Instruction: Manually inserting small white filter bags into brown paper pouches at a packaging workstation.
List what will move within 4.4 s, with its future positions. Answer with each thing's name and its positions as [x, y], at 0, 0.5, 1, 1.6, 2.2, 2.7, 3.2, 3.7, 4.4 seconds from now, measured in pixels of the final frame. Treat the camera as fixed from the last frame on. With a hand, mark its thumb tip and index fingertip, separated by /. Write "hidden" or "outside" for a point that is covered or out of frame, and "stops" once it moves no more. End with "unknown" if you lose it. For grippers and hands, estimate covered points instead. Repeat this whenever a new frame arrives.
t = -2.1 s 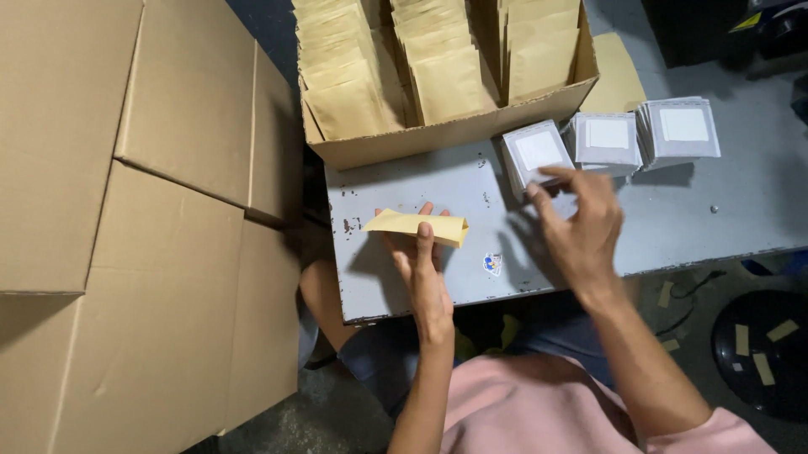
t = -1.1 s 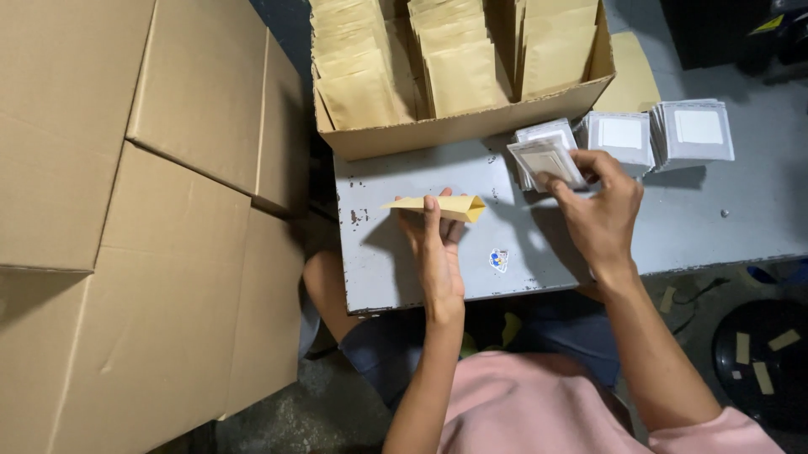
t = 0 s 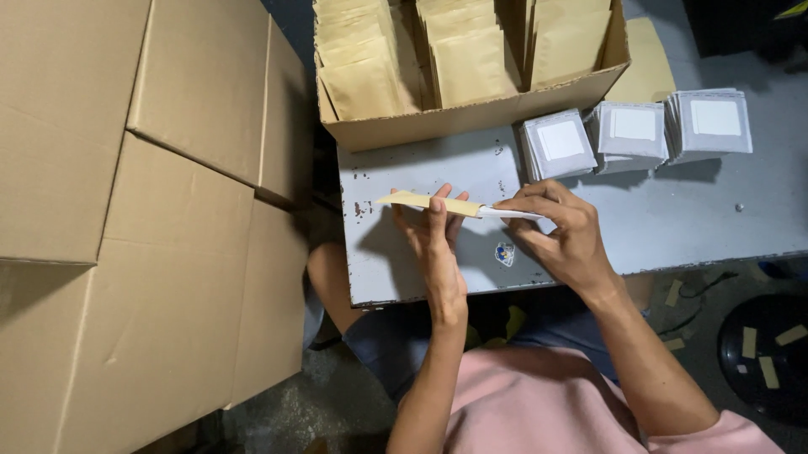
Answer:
brown paper pouch: [431, 203] [441, 204] [449, 205] [490, 218] [541, 144] [578, 18] [568, 46] stops
brown paper pouch: [644, 63] [644, 63] [644, 63] [644, 63] [644, 63] [644, 63] [644, 63] [664, 44] outside
left hand: [436, 197]/[392, 194] [446, 196]/[402, 196] [455, 194]/[409, 196] [507, 216]/[498, 207] [519, 127]/[507, 117] outside [539, 32]/[538, 34] [543, 18]/outside [508, 90]/[510, 72]
right hand: [510, 215]/[498, 207] [498, 216]/[501, 210] [498, 227]/[482, 215] [511, 227]/[505, 218] [581, 125]/[591, 123] outside [615, 28]/outside [645, 46]/[686, 11] outside

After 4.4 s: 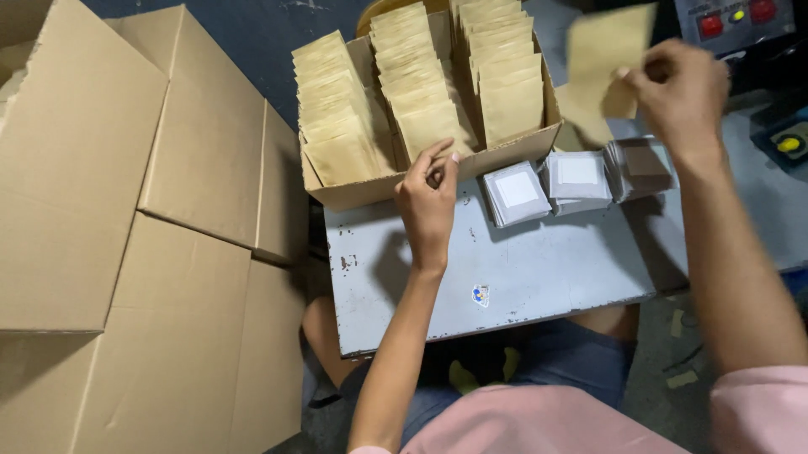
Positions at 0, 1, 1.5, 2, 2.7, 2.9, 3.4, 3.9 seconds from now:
brown paper pouch: [609, 61] [448, 265] [464, 296] [448, 274] [449, 270] [449, 274] stops
left hand: [452, 157]/[452, 142] [415, 264]/[419, 271] [404, 281]/[405, 241] [424, 273]/[388, 244] [424, 271]/[422, 267] [421, 270]/[421, 269] [419, 275]/[420, 272] [425, 276]/[419, 269]
right hand: [623, 70]/[636, 65] [495, 262]/[488, 261] [502, 271]/[498, 272] [502, 264]/[508, 228] [495, 264]/[504, 246] [494, 269]/[500, 250] [494, 262]/[497, 255] [492, 276]/[495, 271]

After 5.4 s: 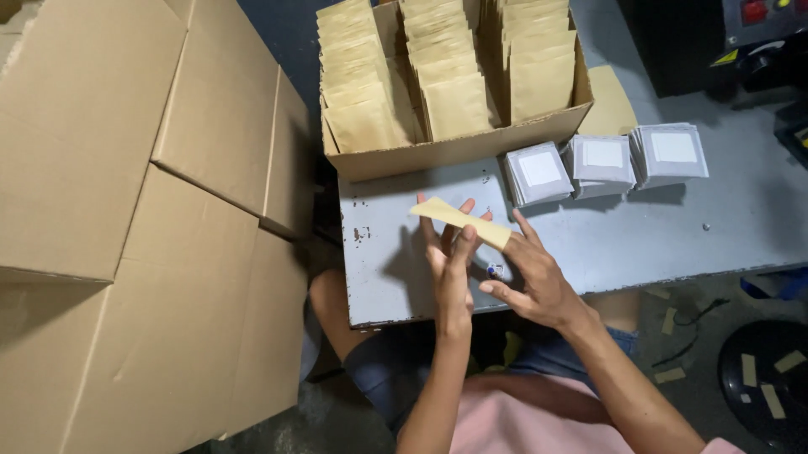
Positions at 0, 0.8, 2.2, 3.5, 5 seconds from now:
brown paper pouch: [462, 222] [447, 206] [455, 198] [457, 233] [548, 143]
white filter bag: [538, 170] [537, 166] [533, 199] [501, 239] hidden
left hand: [475, 224]/[423, 201] [436, 205]/[403, 194] [444, 185]/[418, 193] [449, 219]/[419, 216] [457, 189]/[457, 167]
right hand: [474, 283]/[476, 229] [528, 193]/[563, 140] [533, 204]/[549, 200] [507, 247]/[493, 236] [577, 150]/[606, 128]

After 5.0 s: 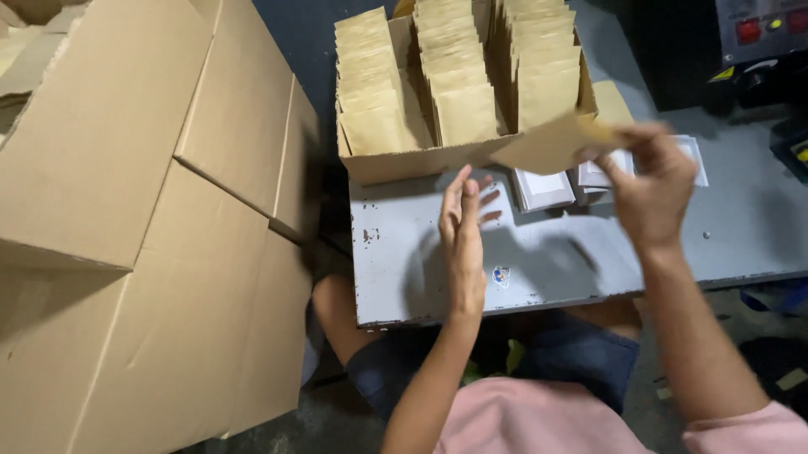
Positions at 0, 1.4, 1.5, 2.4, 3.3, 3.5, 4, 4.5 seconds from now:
brown paper pouch: [555, 144] [544, 98] stops
left hand: [469, 185]/[468, 166] [508, 92]/[514, 97] [503, 98]/[514, 104] [504, 92]/[512, 75] [524, 116]/[516, 90] [493, 128]/[482, 104] [441, 117]/[392, 86] [431, 91]/[381, 65]
right hand: [583, 150]/[611, 129] [574, 73]/[573, 67] [575, 72]/[576, 66] [585, 72]/[583, 59] [589, 121]/[585, 107] [591, 145]/[581, 121] [532, 134]/[564, 76] [520, 106]/[546, 50]

